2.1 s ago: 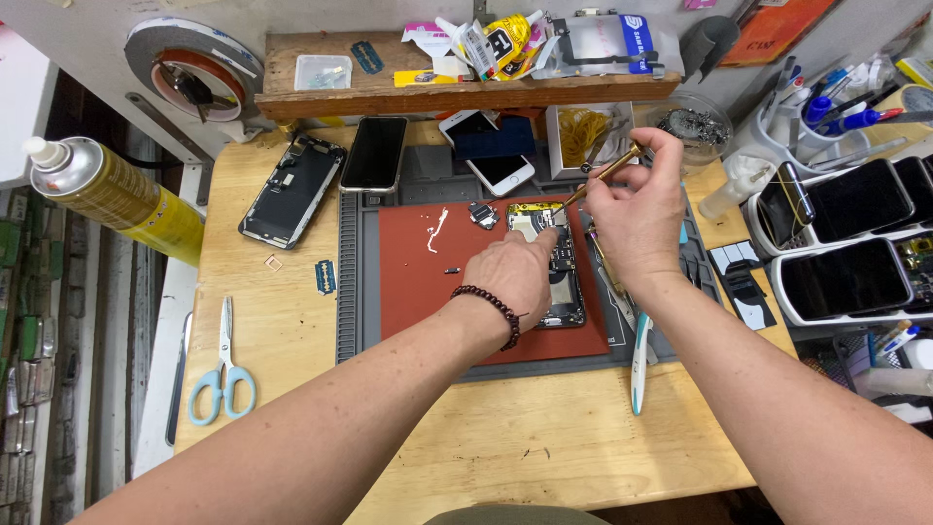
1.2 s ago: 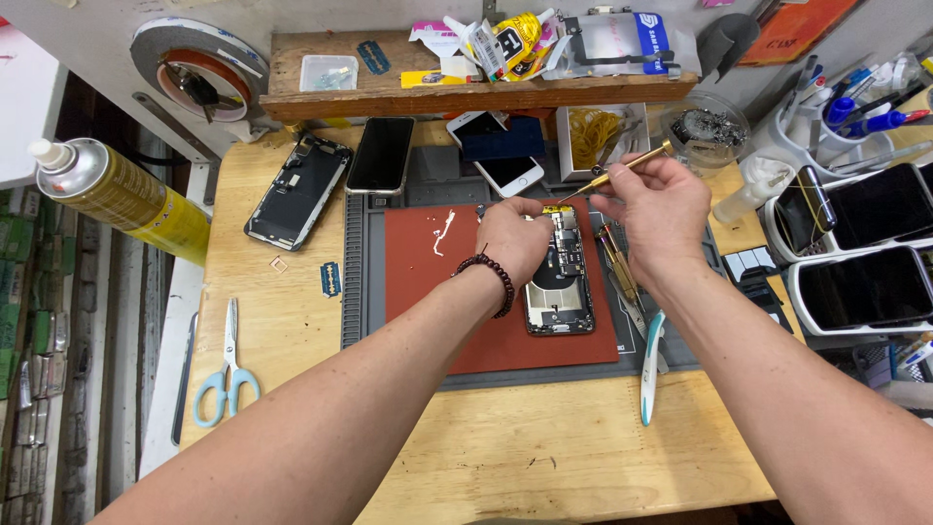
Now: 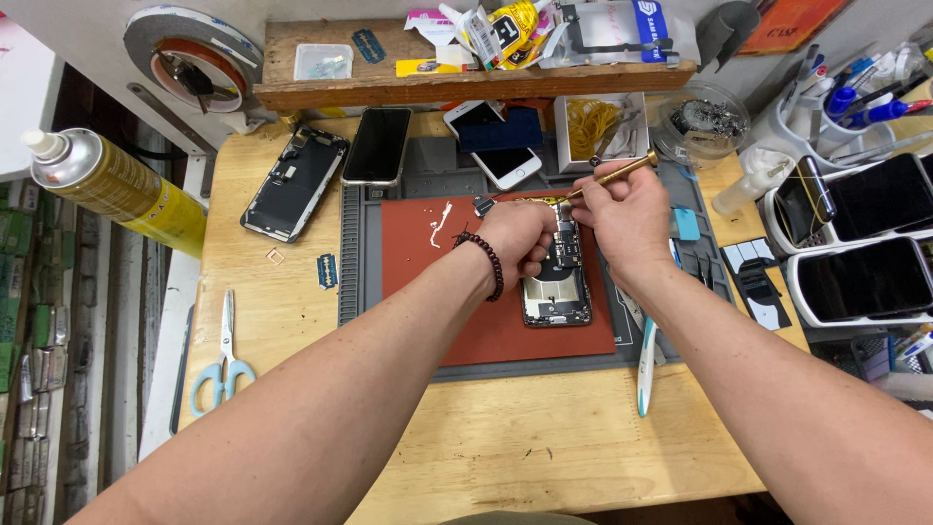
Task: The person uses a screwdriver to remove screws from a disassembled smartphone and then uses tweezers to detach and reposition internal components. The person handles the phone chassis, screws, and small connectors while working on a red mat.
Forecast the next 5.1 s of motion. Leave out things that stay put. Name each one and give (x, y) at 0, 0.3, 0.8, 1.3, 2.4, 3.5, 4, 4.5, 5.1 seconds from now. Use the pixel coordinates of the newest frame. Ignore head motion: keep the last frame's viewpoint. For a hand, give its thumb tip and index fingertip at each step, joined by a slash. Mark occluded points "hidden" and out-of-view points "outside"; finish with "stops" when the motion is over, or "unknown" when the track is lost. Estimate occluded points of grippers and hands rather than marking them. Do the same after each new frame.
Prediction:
slim gold screwdriver: (608, 178) (607, 178) (606, 178) (608, 179) (585, 177) (576, 145) (572, 170) stops
left hand: (555, 223)/(548, 224) (553, 220)/(544, 221) (555, 220)/(545, 222) (553, 221)/(545, 223) (555, 222)/(547, 223) (597, 148)/(558, 118) (517, 251)/(513, 261) (525, 270)/(512, 268) (527, 268)/(512, 266)
right hand: (586, 183)/(595, 172) (585, 185)/(596, 174) (585, 185)/(595, 174) (585, 185)/(595, 174) (568, 194)/(574, 184) (565, 186)/(589, 105) (557, 188)/(574, 168) (568, 184)/(568, 163) (567, 180)/(565, 161)

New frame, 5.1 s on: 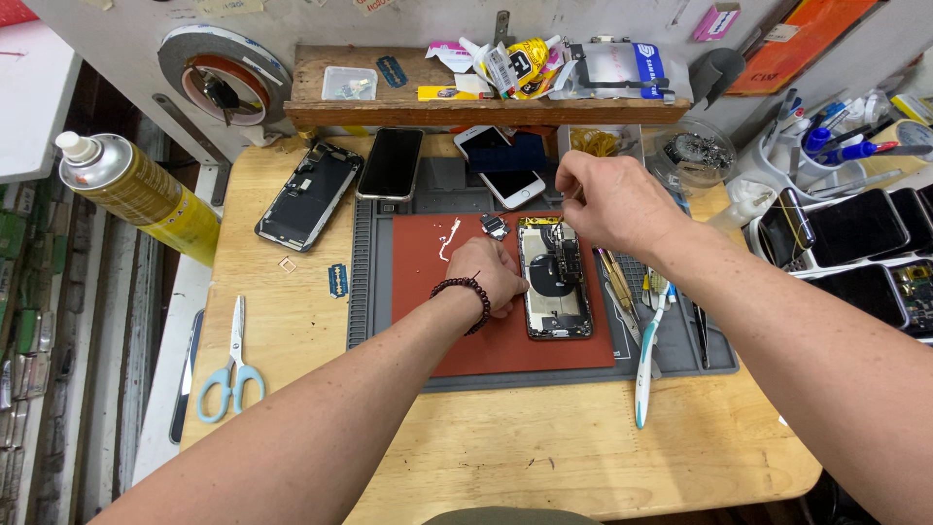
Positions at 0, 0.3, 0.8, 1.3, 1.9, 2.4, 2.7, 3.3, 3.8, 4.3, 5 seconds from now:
slim gold screwdriver: (570, 194) (569, 192) (573, 193) (571, 192) (571, 191) (571, 188) (569, 188) (625, 234) (589, 278) (579, 281) (559, 268)
left hand: (526, 285)/(512, 283) (526, 286)/(511, 283) (523, 285)/(509, 283) (524, 285)/(510, 282) (522, 284)/(510, 283) (522, 283)/(509, 281) (524, 285)/(511, 282) (520, 278)/(509, 279) (544, 243)/(538, 243) (541, 243)/(533, 246) (543, 308)/(531, 307)
right hand: (567, 201)/(566, 184) (561, 199)/(575, 181) (569, 202)/(573, 183) (563, 205)/(575, 179) (568, 202)/(556, 171) (567, 194)/(560, 161) (566, 197)/(559, 163) (617, 215)/(613, 194) (580, 263)/(571, 239) (565, 272)/(554, 242) (530, 274)/(536, 230)

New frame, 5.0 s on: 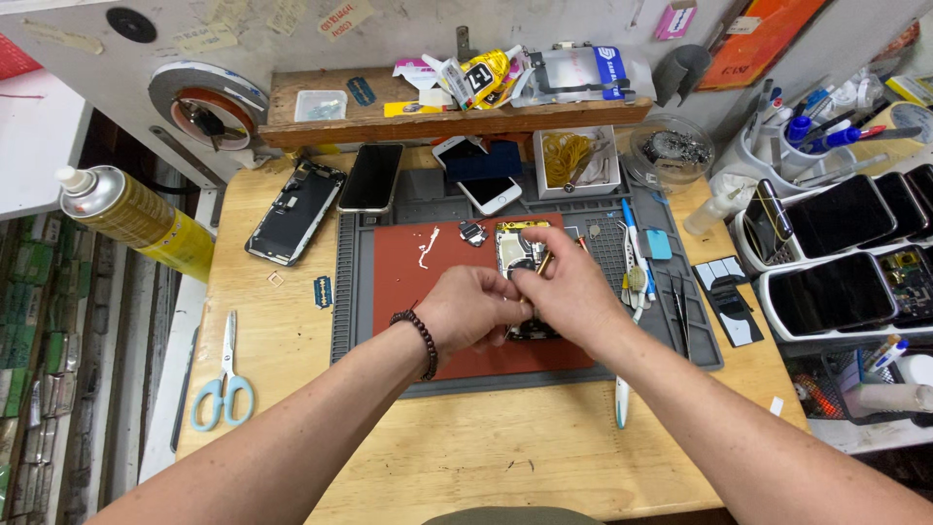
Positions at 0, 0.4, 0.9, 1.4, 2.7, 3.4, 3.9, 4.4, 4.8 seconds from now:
slim gold screwdriver: (538, 270) (414, 303) (362, 283) (365, 279) (363, 288) stops
gold screwdriver with purple end: hidden (568, 268) (568, 268) (568, 268) (623, 231) (614, 217) (603, 231) (578, 229) (548, 227)
gold screwdriver with red end: hidden hidden (597, 279) (597, 279) (604, 235) (608, 253) (602, 252) (589, 214) (581, 246)
left hand: (530, 311)/(520, 311) (429, 329)/(421, 334) (373, 305)/(365, 310) (375, 289)/(363, 286) (482, 311)/(476, 315) (469, 319)/(464, 327) (462, 323)/(456, 331) (456, 324)/(452, 334) (454, 326)/(450, 335)
right hand: (518, 278)/(524, 234) (545, 269)/(542, 257) (609, 255)/(605, 253) (647, 263)/(654, 257) (600, 247)/(611, 241) (597, 232)/(610, 226) (598, 246)/(611, 203) (597, 234)/(611, 211) (610, 232)/(625, 211)

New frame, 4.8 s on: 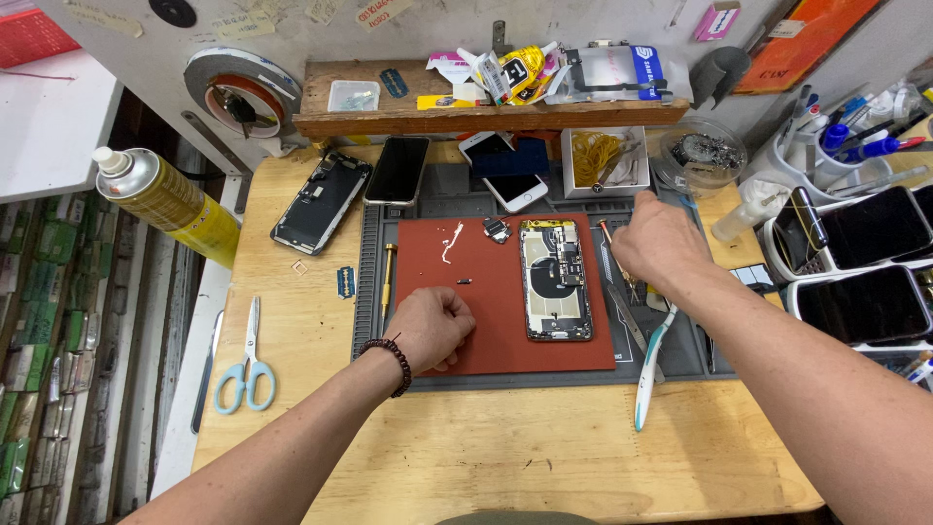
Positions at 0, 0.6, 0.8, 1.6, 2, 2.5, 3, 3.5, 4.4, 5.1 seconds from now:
gold screwdriver with purple end: (591, 222) (542, 206) (532, 208) (433, 208) (427, 221) (468, 229) (587, 256) (631, 249) (619, 247) (610, 238)
left hand: (470, 322)/(465, 331) (510, 266)/(512, 245) (509, 266)/(515, 250) (387, 289)/(390, 294) (378, 289)/(382, 296) (424, 280)/(414, 272) (534, 296)/(518, 287) (579, 283)/(566, 280) (565, 282)/(553, 289) (554, 286)/(542, 290)
right hand: (631, 234)/(646, 214) (521, 223)/(520, 214) (507, 226)/(509, 219) (427, 206)/(436, 183) (423, 217)/(431, 197) (473, 221)/(495, 194) (602, 246)/(601, 250) (645, 241)/(659, 230) (628, 235)/(651, 210) (609, 233)/(640, 199)

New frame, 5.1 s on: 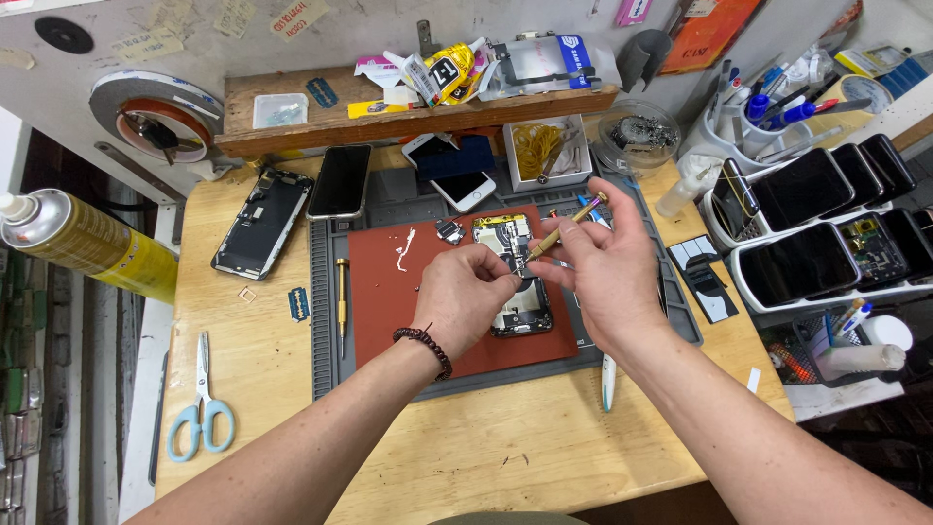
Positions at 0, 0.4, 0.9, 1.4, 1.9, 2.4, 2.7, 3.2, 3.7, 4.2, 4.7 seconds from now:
gold screwdriver with purple end: (564, 227) (567, 228) (592, 204) (592, 207) (580, 203) (581, 204) (583, 203) (582, 202) (580, 202) (580, 201) (597, 186)
left hand: (516, 281)/(506, 286) (520, 279)/(507, 284) (480, 288)/(478, 287) (492, 305)/(484, 287) stops
right hand: (563, 223)/(589, 185) (565, 220)/(591, 184) (588, 193)/(594, 192) (574, 208)/(588, 204) (563, 208)/(576, 203) (563, 209)/(576, 202) (565, 208)/(580, 202) (564, 207)/(579, 201) (560, 208)/(576, 201) (561, 207)/(576, 200) (578, 196)/(593, 172)

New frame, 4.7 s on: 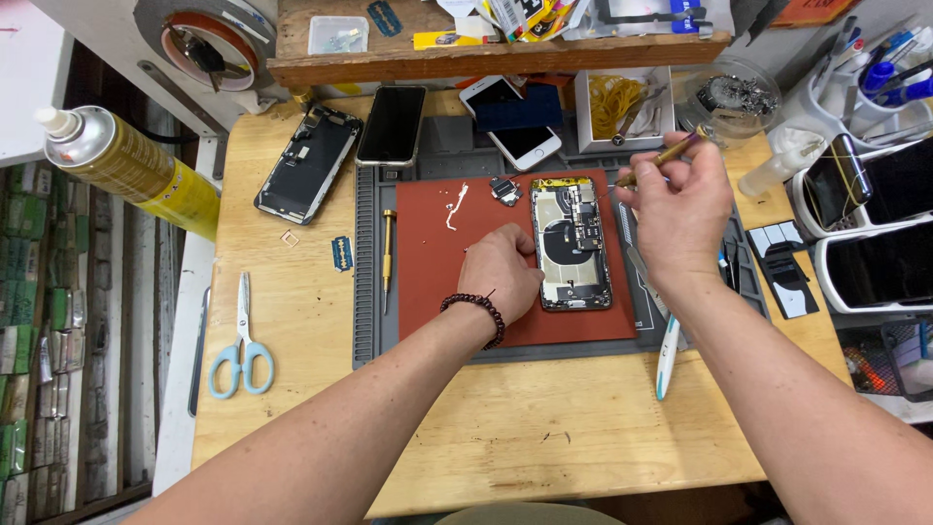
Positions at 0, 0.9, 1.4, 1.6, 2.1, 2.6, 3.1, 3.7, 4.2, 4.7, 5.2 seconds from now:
gold screwdriver with purple end: (665, 155) (677, 181) (664, 194) (662, 195) (651, 201) (649, 201) (651, 201) (650, 200) (640, 186) (620, 172) (626, 162)
left hand: (536, 276)/(527, 252) (534, 275)/(525, 250) (535, 276)/(525, 251) (534, 277)/(525, 251) (537, 276)/(527, 252) (538, 277)/(528, 252) (538, 278)/(528, 252) (539, 276)/(529, 252) (539, 277)/(529, 251) (599, 166)/(590, 168) (635, 156)/(618, 157)
right hand: (642, 164)/(662, 139) (639, 180)/(661, 169) (626, 189)/(638, 183) (629, 194)/(637, 187) (617, 199)/(624, 190) (616, 198)/(625, 192) (617, 199)/(626, 193) (617, 200)/(625, 193) (607, 195)/(613, 196) (593, 191)/(616, 186) (598, 184)/(624, 138)

